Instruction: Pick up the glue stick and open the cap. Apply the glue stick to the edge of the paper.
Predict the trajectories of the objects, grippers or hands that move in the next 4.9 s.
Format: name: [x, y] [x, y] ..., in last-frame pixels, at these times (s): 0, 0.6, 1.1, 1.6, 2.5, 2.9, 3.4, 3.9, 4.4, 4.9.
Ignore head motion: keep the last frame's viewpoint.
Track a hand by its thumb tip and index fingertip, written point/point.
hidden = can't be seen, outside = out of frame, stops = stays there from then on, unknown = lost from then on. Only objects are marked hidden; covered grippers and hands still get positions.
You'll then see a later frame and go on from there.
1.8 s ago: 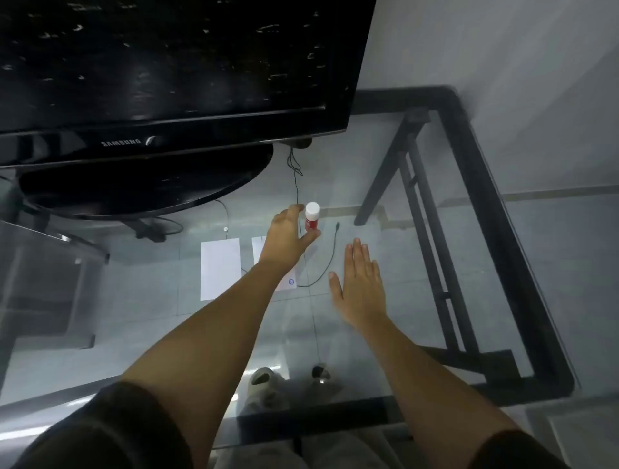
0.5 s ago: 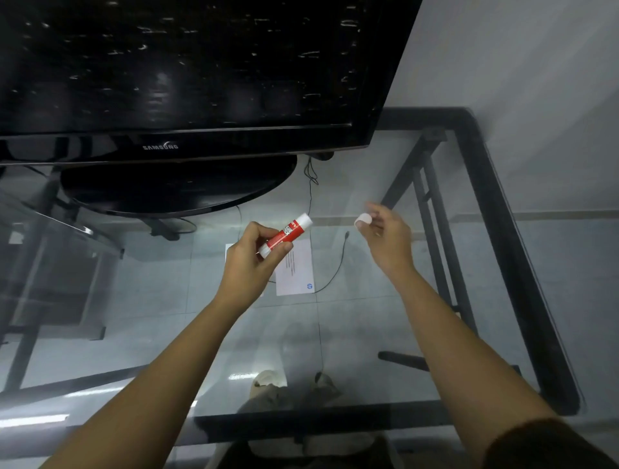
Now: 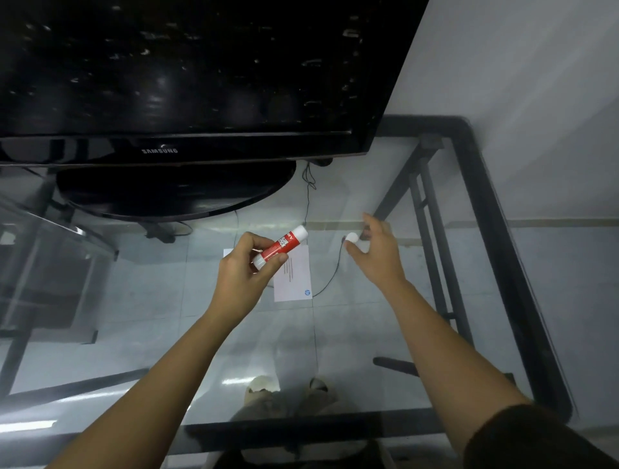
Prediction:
red and white glue stick: [280, 248] [300, 210] [302, 207] [299, 208] [300, 206] [300, 208] [271, 218] [258, 275] [263, 281] [271, 269]
left hand: [285, 255]/[272, 248] [258, 210]/[276, 208] [277, 228]/[269, 207] [277, 247]/[262, 230] [265, 229]/[265, 214] [268, 247]/[248, 203] [251, 234]/[250, 212] [238, 257]/[250, 261] [273, 290]/[270, 280] [279, 277]/[273, 270]
right hand: [346, 243]/[359, 218] [317, 203]/[310, 188] [325, 205]/[314, 188] [321, 207]/[311, 184] [327, 203]/[316, 182] [317, 208]/[309, 188] [297, 227]/[318, 199] [301, 287]/[309, 255] [295, 292]/[305, 260] [294, 292]/[305, 259]

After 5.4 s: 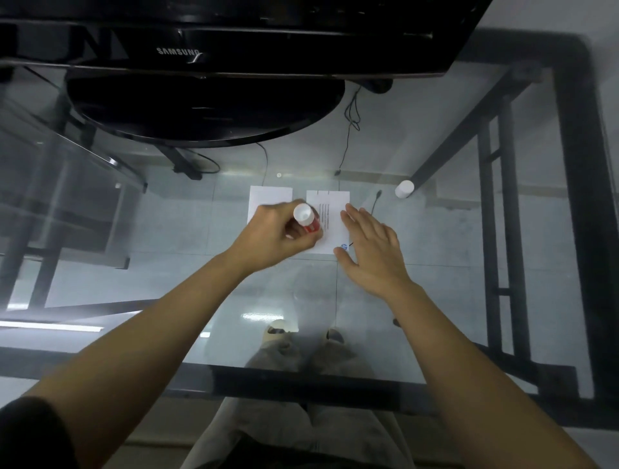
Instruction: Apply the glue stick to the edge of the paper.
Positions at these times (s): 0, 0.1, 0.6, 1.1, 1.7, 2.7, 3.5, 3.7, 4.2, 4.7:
red and white glue stick: [308, 219] [309, 231] [311, 175] [323, 198] [323, 224] [330, 164] [335, 192] [335, 210] [344, 165] [315, 156]
left hand: [318, 233]/[313, 223] [319, 243]/[316, 234] [320, 190]/[310, 182] [330, 210]/[319, 203] [331, 236]/[323, 229] [337, 183]/[326, 174] [343, 210]/[337, 200] [341, 229]/[337, 217] [351, 181]/[341, 171] [310, 157]/[311, 156]
right hand: [337, 244]/[346, 208] [336, 245]/[345, 208] [335, 244]/[349, 204] [336, 244]/[360, 202] stops

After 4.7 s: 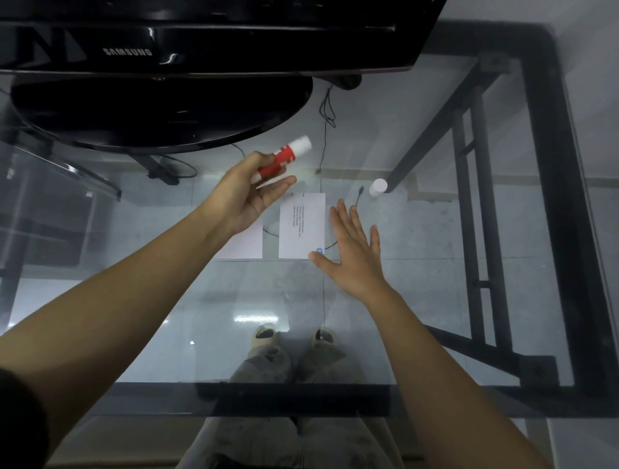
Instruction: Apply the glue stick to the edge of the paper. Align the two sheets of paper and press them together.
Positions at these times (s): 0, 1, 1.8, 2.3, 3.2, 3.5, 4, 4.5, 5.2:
red and white glue stick: [281, 159] [350, 148] stops
white paper sheet with printed text on one side: [302, 225] [302, 225] [303, 225] [304, 224] [361, 228] [362, 225] [313, 218] [300, 247] [295, 232]
blank white paper sheet: [244, 242] [244, 242] [244, 242] [244, 242] [293, 234] [280, 250] [280, 250] [280, 250] hidden
left hand: [277, 159]/[278, 159] [306, 171]/[313, 148] [295, 217]/[285, 189] [288, 203]/[272, 179] [280, 243]/[282, 230] [273, 219]/[274, 210] [289, 213]/[288, 228] [278, 216]/[277, 227] [277, 207]/[260, 203]
right hand: [309, 250]/[334, 203] [311, 250]/[335, 204] [307, 248]/[325, 207] [323, 229]/[323, 224] [377, 239]/[381, 224] [367, 239]/[372, 225] [296, 255]/[304, 235] [317, 212]/[318, 210] [317, 203]/[318, 206]

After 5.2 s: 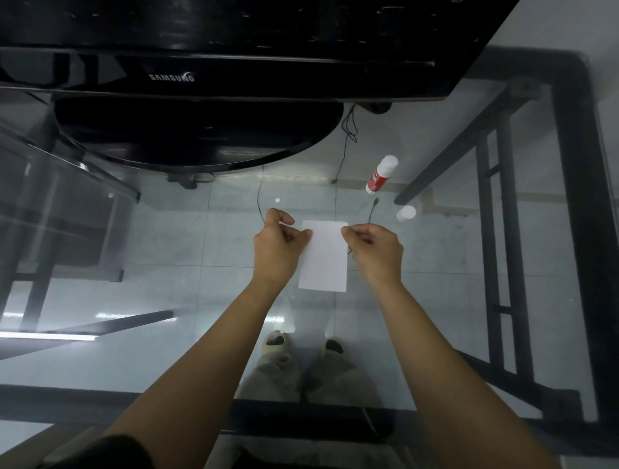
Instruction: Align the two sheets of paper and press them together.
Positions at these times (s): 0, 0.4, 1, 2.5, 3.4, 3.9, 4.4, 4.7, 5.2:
left hand: [306, 229]/[290, 224] [304, 227]/[291, 225] [305, 225]/[285, 220] [315, 304]/[320, 248] [313, 264]/[306, 229] stops
right hand: [346, 226]/[347, 230] [347, 224]/[347, 228] [346, 223]/[349, 227] [335, 257]/[335, 223] [340, 266]/[347, 228] [337, 299]/[342, 256] [328, 289]/[330, 249] [335, 279]/[337, 241] [338, 258]/[340, 221]

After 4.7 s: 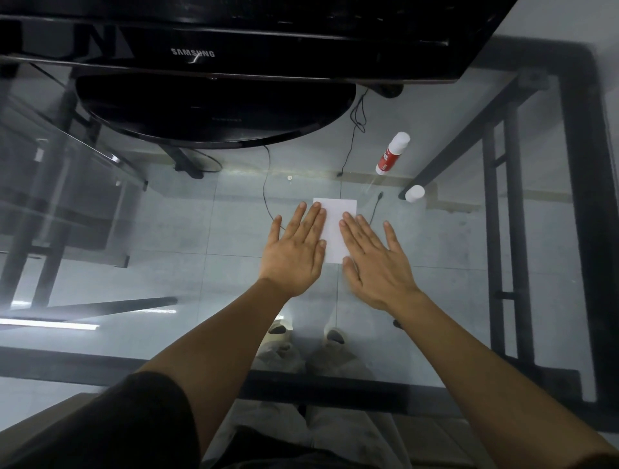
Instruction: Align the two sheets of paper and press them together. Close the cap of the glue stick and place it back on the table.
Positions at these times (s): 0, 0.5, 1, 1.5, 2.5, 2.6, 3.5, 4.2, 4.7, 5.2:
red and white glue stick: [392, 154] [392, 154] [392, 154] [392, 154] [392, 154] [392, 154] [392, 154] [368, 157] [380, 80] outside
left hand: [321, 239]/[318, 206] [322, 239]/[318, 207] [321, 239]/[317, 208] [320, 238]/[316, 203] [332, 228]/[332, 192] [328, 229]/[322, 194] [371, 174]/[361, 146] [367, 168]/[368, 157] [368, 123]/[364, 110] outside/[356, 50]
right hand: [345, 255]/[347, 218] [348, 234]/[350, 199] [348, 230]/[352, 197] [343, 249]/[356, 203] [343, 249]/[357, 203] [343, 249]/[357, 203] [381, 248]/[403, 216] [383, 241]/[403, 213] [399, 42]/[366, 65] outside

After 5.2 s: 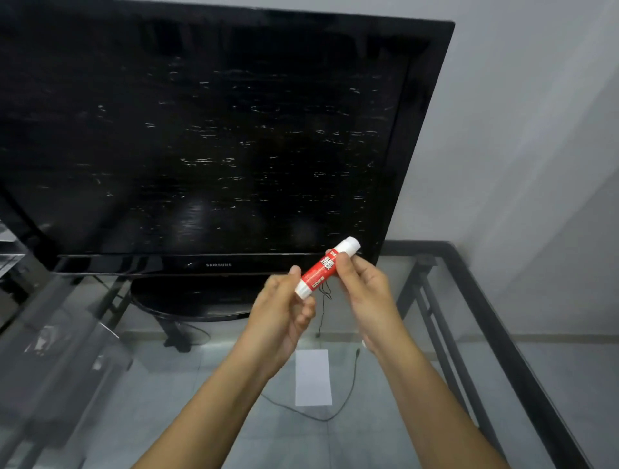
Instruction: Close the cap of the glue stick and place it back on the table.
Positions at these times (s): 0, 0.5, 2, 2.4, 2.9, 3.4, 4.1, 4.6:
red and white glue stick: [327, 268] [333, 264] [325, 272] [314, 280] [311, 278] [311, 287] [321, 282] [344, 333]
white glue stick cap: [367, 340] [367, 340] [367, 340] [367, 340] [356, 314] [341, 270] [343, 267] [349, 323]
left hand: [301, 269]/[306, 280] [306, 261]/[320, 294] [323, 299]/[311, 277] [308, 300]/[300, 286] [305, 296]/[297, 284] [305, 305]/[296, 289] [313, 302]/[306, 284] [285, 362]/[275, 339]
right hand: [338, 257]/[322, 257] [346, 257]/[332, 250] [341, 266]/[327, 257] [373, 302]/[374, 288] [356, 312]/[357, 300] [341, 276]/[341, 262] [340, 276]/[343, 261] [341, 331]/[343, 323]

